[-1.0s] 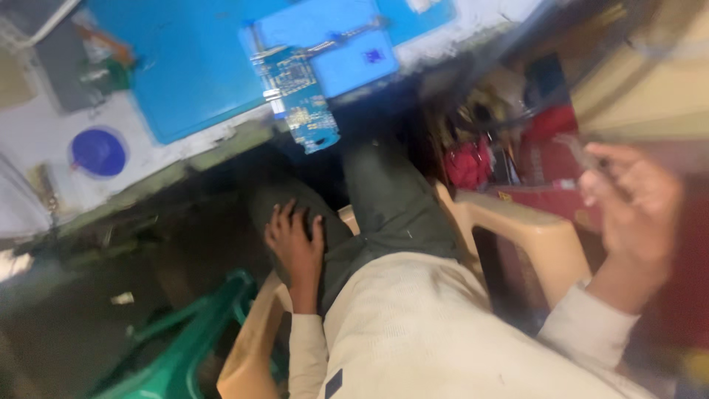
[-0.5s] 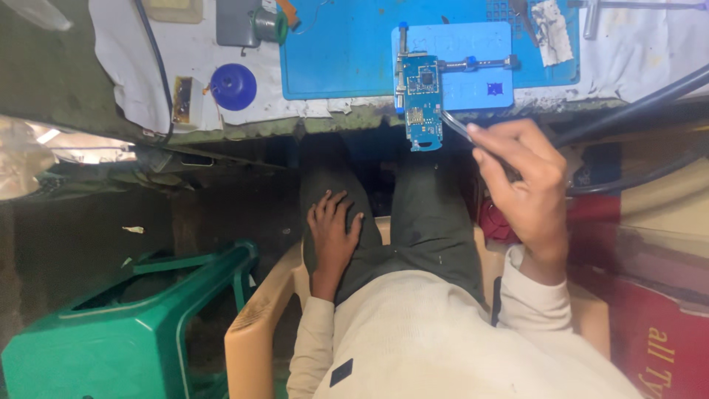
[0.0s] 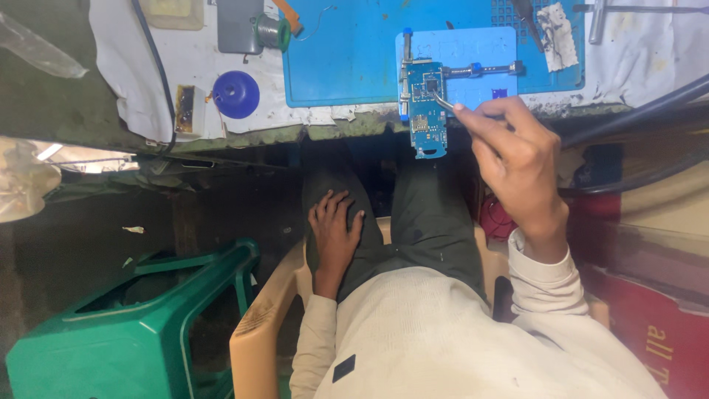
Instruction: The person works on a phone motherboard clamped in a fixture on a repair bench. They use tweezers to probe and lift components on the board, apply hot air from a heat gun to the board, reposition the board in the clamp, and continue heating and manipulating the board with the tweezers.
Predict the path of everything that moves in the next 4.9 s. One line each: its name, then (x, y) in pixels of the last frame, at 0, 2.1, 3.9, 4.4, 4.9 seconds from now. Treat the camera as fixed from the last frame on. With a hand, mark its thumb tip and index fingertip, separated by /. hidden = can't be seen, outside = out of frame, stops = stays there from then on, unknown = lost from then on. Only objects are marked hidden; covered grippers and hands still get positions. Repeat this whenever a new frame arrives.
curved metal tweezers: (450, 107) (452, 7) (452, 7) (452, 7) hidden
silver-handled craft knife: hidden hidden hidden (502, 44) outside
left hand: (360, 213)/(351, 201) (360, 208)/(351, 195) (359, 204)/(350, 192) (369, 201)/(359, 189) (371, 191)/(362, 179)
right hand: (477, 136)/(459, 106) outside unknown

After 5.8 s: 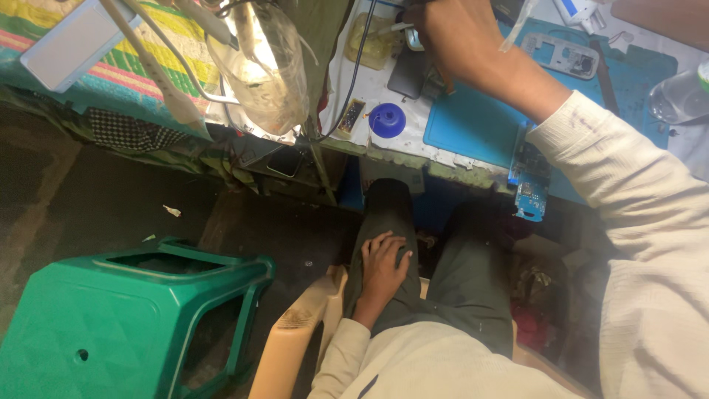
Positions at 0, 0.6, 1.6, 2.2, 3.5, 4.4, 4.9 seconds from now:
silver-handled craft knife: (403, 27) (397, 37) (392, 41) (394, 40) (401, 37) (392, 44) (415, 39)
right hand: (430, 36)/(414, 21) (407, 35)/(397, 22) (403, 42)/(395, 33) (400, 41)/(392, 31) (425, 37)/(409, 27) (401, 40)/(389, 29) (426, 44)/(423, 34)

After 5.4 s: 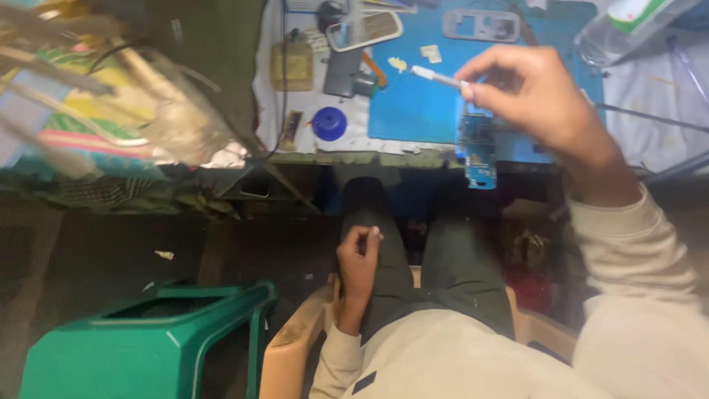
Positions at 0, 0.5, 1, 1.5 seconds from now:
silver-handled craft knife: (445, 80) (442, 202) (440, 157) (423, 129)
left hand: (376, 228)/(378, 231) (439, 222)/(449, 218) (426, 171)/(427, 165) (409, 138)/(407, 129)
right hand: (469, 96)/(461, 81) (453, 234)/(461, 218) (518, 236)/(522, 227) (645, 224)/(638, 232)

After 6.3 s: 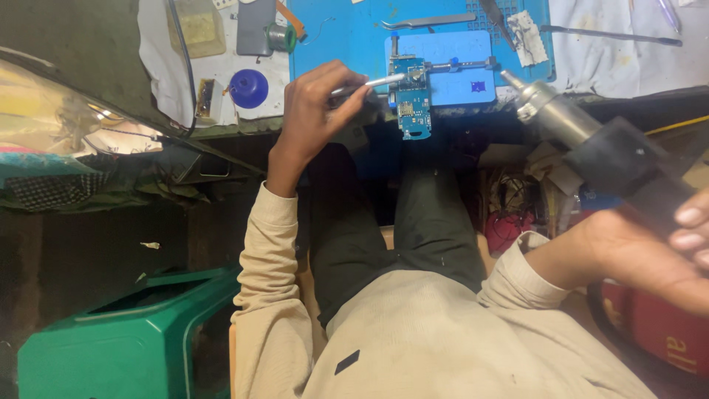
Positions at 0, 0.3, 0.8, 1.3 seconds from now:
black hot air gun with metal nozzle: (607, 153) (559, 154) (515, 134) (502, 130)
right hand: outside/(697, 255) (708, 257)/(666, 235) (665, 206)/(638, 188) (632, 196)/(591, 187)

